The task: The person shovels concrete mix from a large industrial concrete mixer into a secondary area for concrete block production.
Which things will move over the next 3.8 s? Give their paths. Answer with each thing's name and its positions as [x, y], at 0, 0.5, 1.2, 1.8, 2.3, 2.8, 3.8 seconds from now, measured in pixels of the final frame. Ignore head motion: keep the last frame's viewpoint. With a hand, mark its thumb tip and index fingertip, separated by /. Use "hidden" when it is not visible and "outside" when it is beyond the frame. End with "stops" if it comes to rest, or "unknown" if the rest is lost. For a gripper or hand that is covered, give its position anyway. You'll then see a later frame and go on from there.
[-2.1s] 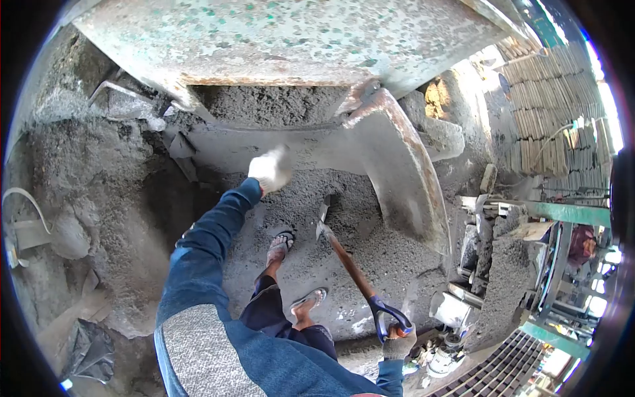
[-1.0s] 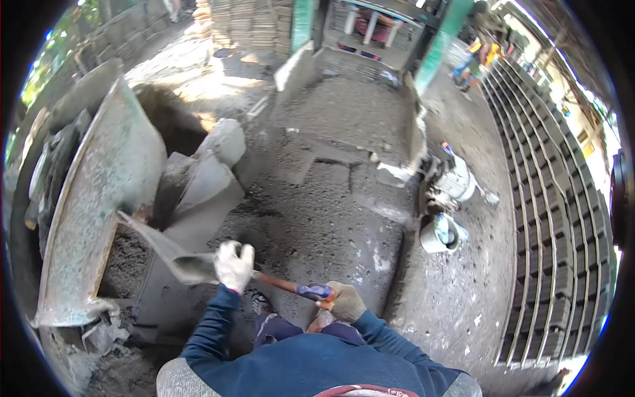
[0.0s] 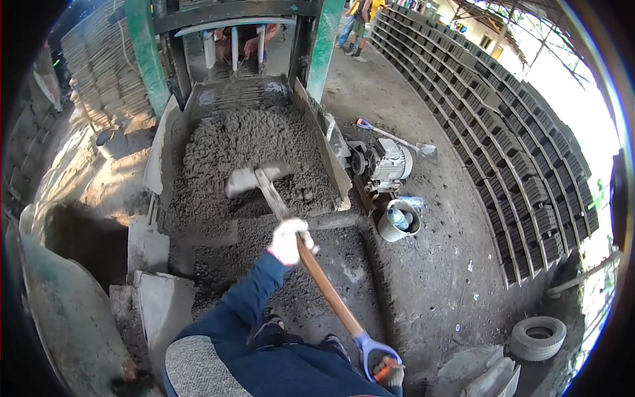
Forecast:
wooden-shaft shovel with blue and orange grip: [310, 263] [318, 262] [346, 290] [380, 274] [344, 323] [283, 197] [316, 261]
left hand: [302, 225]/[303, 228] [304, 210]/[305, 212] [347, 259]/[349, 261] [333, 202]/[344, 220] [254, 249]/[318, 256] [245, 150]/[256, 159] [311, 237]/[313, 239]
right hand: [387, 358]/[385, 361] [390, 353]/[389, 351] [395, 382]/[395, 380] [501, 363]/[508, 351] unknown

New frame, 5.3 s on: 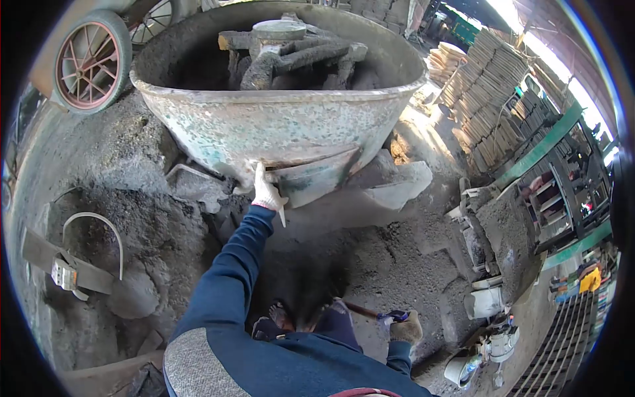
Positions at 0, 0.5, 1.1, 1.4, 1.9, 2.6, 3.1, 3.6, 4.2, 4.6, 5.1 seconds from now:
wooden-shaft shovel with blue and orange grip: [359, 310] [366, 302] [358, 291] [364, 288] [364, 290] [371, 285] [372, 284] [372, 282] [367, 291] [362, 299] [379, 293]
curved metal mixer door: [313, 179] [303, 186] [349, 207] [353, 210] [360, 209] [351, 213] [349, 212] [360, 208] [334, 198] [308, 176] [306, 178]
left hand: [257, 163]/[278, 172] [268, 185]/[265, 180] [367, 258]/[358, 254] [369, 258]/[360, 253] [338, 251]/[335, 241] [336, 198]/[340, 182] [337, 200]/[339, 184] [353, 200]/[347, 196] [318, 215]/[315, 197] [259, 177]/[269, 179] [214, 169]/[229, 172]
right hand: [399, 314]/[405, 317] [401, 292]/[406, 296] [399, 273]/[405, 274] [404, 269]/[409, 269] [400, 280]/[403, 284] [405, 312]/[413, 309] [405, 310]/[415, 313] [406, 304]/[413, 304] [412, 285]/[418, 287] [400, 285]/[404, 288] [393, 285]/[397, 285]

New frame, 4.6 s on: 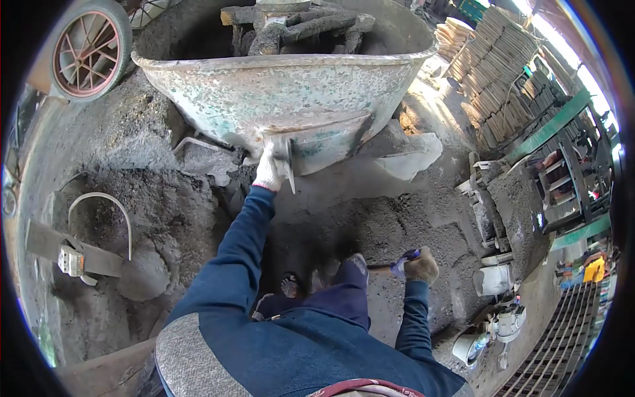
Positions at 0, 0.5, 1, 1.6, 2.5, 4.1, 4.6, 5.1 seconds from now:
wooden-shaft shovel with blue and orange grip: [377, 268] [394, 261] [401, 259] [392, 277] [413, 320] [398, 302] [462, 269] [429, 321]
bent metal latch lever: [201, 143] [201, 143] [207, 142] [268, 158] stops
left hand: [270, 144]/[280, 146] [223, 139]/[239, 141] [200, 132]/[205, 132] [289, 242]/[286, 242] [389, 289]/[388, 295] [406, 297]/[403, 301] [484, 282]/[480, 286] [434, 321]/[433, 324]
right hand: [416, 253]/[420, 257] [408, 253]/[413, 253] [412, 253]/[417, 252] [426, 269]/[430, 270] [460, 356]/[466, 350] [398, 368]/[398, 369] [429, 349]/[428, 349] [447, 371]/[446, 372]

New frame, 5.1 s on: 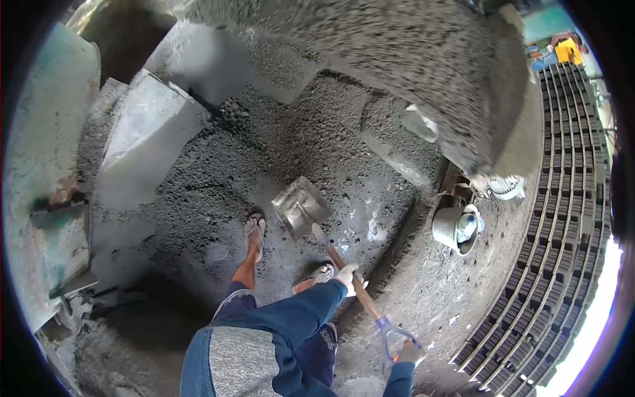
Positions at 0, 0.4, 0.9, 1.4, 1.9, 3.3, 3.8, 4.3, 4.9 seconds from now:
wooden-shaft shovel with blue and orange grip: [344, 271] [278, 182] [257, 261] [262, 223] [313, 285] [273, 276] [300, 267] [240, 255] [257, 235]
left hand: [355, 263]/[355, 267] [280, 167]/[278, 173] [273, 257]/[271, 261] [307, 263]/[309, 270] [322, 279]/[323, 284] [305, 293]/[305, 299] [311, 263]/[313, 267] [253, 250]/[252, 252] [310, 311]/[299, 307]
right hand: [406, 339]/[408, 337] [349, 225]/[353, 223] [338, 330]/[341, 328] [347, 303]/[345, 304] [380, 340]/[382, 337] [351, 338]/[352, 342] [361, 325]/[364, 320] [303, 314]/[306, 309] [318, 322]/[316, 322]

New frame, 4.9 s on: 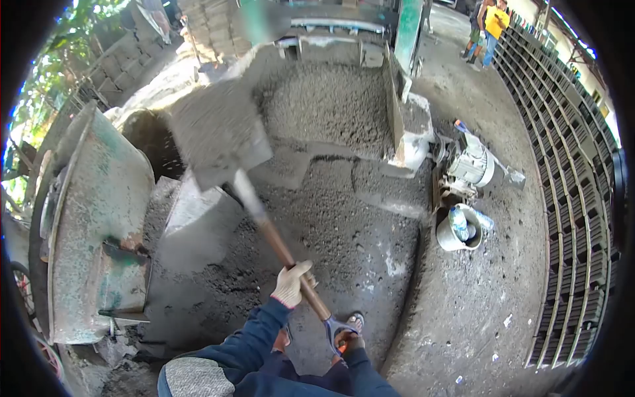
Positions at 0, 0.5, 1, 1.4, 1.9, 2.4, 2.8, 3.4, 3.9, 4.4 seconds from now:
wooden-shaft shovel with blue and orange grip: [278, 246] [305, 319] [266, 326] [261, 339] [303, 241] [353, 204] [247, 335] [229, 387] [211, 384] [220, 376]
left hand: [308, 266]/[302, 268] [324, 318]/[326, 323] [272, 319]/[271, 322] [274, 336]/[273, 339] [329, 252]/[328, 258] [375, 205]/[375, 219] [260, 311]/[269, 316] unknown
right hand: [347, 334]/[345, 335] [389, 362]/[392, 363] [309, 348]/[311, 347] [330, 372]/[332, 372] [390, 352]/[390, 353] [396, 337]/[401, 337] [382, 376]/[383, 368] [232, 382]/[236, 381] [203, 374]/[210, 372] [223, 370]/[231, 369]

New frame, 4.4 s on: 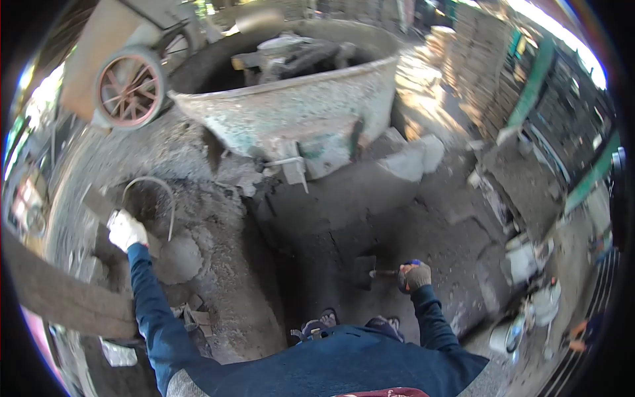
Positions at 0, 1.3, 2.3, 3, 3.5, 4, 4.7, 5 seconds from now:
wooden-shaft shovel with blue and orange grip: [385, 273] [455, 273] [471, 221] [457, 269] [479, 261] [445, 268] [452, 300] [459, 310]
left hand: [128, 221]/[125, 217] [453, 273]/[450, 283] [475, 222]/[473, 222] [456, 259]/[451, 265] [500, 250]/[494, 256] [450, 244]/[449, 248] [458, 272]/[457, 276] [461, 280]/[461, 284]
right hand: [401, 270]/[404, 274] [480, 300]/[477, 302] [465, 237]/[463, 238] [463, 343]/[461, 344] [451, 366]/[447, 367] [499, 330]/[494, 331] [515, 331]/[518, 329] [523, 330]/[526, 330]

